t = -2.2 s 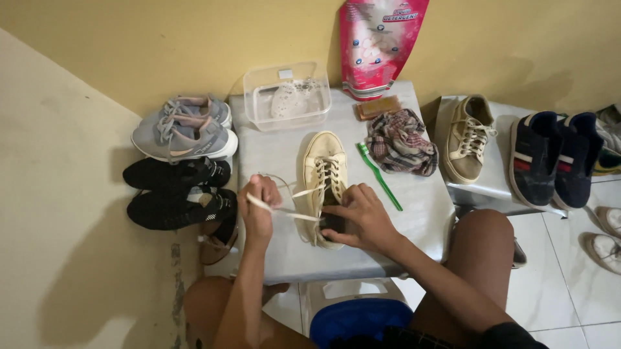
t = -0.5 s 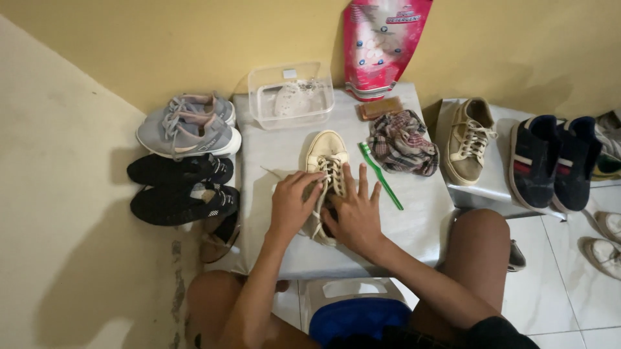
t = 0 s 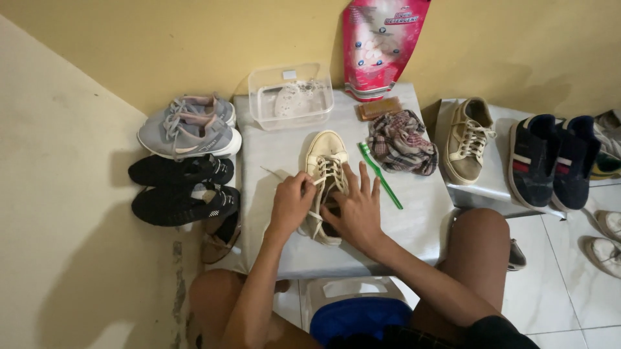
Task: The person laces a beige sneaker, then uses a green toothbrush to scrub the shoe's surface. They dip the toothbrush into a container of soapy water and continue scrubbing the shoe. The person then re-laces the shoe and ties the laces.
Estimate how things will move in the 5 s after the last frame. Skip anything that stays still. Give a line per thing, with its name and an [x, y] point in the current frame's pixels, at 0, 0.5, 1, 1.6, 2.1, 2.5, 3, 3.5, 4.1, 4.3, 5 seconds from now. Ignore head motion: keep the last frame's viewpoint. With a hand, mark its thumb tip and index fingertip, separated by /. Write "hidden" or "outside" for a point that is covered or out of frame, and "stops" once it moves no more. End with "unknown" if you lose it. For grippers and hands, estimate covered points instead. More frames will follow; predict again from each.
beige sneaker: [327, 187] [328, 188] [329, 187] [329, 187] [329, 187] [328, 186] [328, 185] [329, 187] [332, 191] [339, 195] [327, 190]
off-white shoelace: [323, 182] [322, 183] [330, 178] [330, 176] [329, 175] [328, 176] [329, 174] [331, 175] [337, 174] [347, 176] [338, 175]
left hand: [311, 184]/[312, 186] [305, 184]/[310, 186] [287, 171]/[283, 192] [308, 172]/[300, 173] [315, 170]/[321, 168] [325, 179]/[325, 176] [318, 175]/[325, 174] [323, 178]/[324, 177] [324, 197]/[327, 177] [324, 196]/[323, 181] [307, 193]/[305, 184]
right hand: [322, 209]/[333, 199] [332, 208]/[331, 205] [399, 156]/[400, 176] [411, 174]/[408, 185] [337, 182]/[338, 174] [336, 180]/[335, 175] [336, 175]/[337, 175] [336, 178]/[338, 177] [352, 173]/[349, 165] [365, 167]/[360, 159] [398, 165]/[380, 159]

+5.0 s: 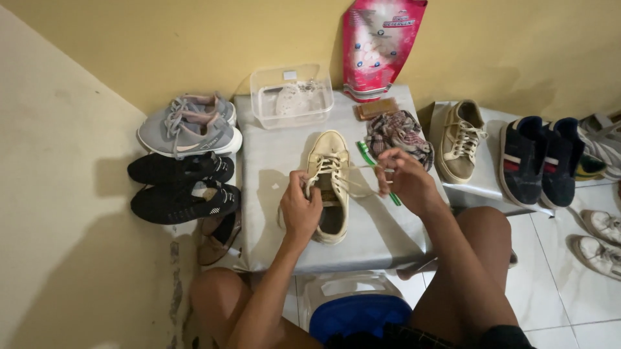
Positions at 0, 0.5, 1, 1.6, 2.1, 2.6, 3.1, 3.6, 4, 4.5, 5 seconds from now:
off-white shoelace: [340, 171] [340, 172] [344, 168] [332, 169] [329, 170] [326, 168] [325, 167] [315, 171] [314, 172] [315, 172] [319, 170]
left hand: [309, 189]/[307, 180] [311, 187]/[310, 179] [314, 187]/[315, 179] [307, 176]/[310, 172] [319, 174]/[324, 169] [320, 172]/[321, 173] [316, 168]/[312, 167] [293, 174]/[292, 162] [294, 169]/[290, 166] [287, 172]/[283, 173] [310, 182]/[304, 180]
right hand: [398, 160]/[380, 155] [434, 161]/[407, 153] [455, 164]/[433, 148] [401, 192]/[396, 187] [357, 197]/[363, 186] [340, 206]/[348, 192] [343, 206]/[350, 193] [344, 204]/[351, 192] stops

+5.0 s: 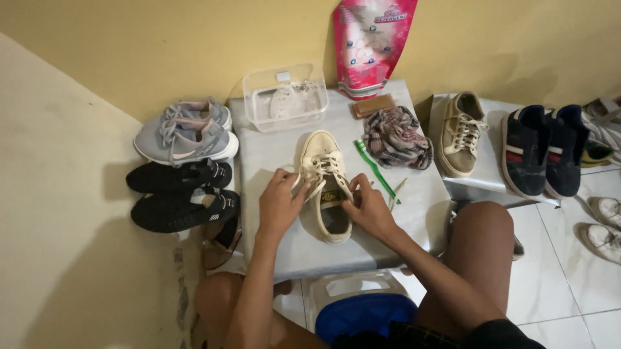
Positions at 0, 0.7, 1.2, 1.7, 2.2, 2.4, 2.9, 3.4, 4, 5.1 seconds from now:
off-white shoelace: [316, 173] [310, 173] [318, 171] [324, 167] [327, 173] [326, 174] [327, 172] stops
left hand: [307, 186]/[302, 183] [286, 177]/[285, 184] [292, 188]/[286, 213] [314, 176]/[313, 177] [335, 196]/[319, 212] [320, 184]/[309, 205] [316, 170]/[319, 166] [324, 177]/[318, 175] [324, 173]/[315, 176] [285, 168]/[275, 167]
right hand: [347, 205]/[352, 191] [348, 203]/[351, 191] [346, 188]/[356, 183] [347, 178]/[350, 180] [348, 184]/[351, 188] [338, 196]/[339, 201] [337, 177]/[338, 167] [337, 168]/[336, 170] [341, 169]/[340, 166] [385, 152]/[380, 141]

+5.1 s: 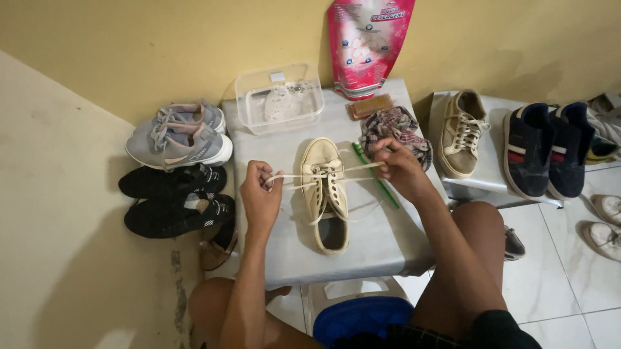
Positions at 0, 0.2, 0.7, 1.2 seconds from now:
left hand: [280, 174]/[269, 173] [277, 183]/[269, 180] [309, 191]/[308, 183] [293, 191]/[290, 189]
right hand: [383, 157]/[377, 145] [379, 158]/[379, 147] [341, 187]/[338, 177] [359, 173]/[358, 172]

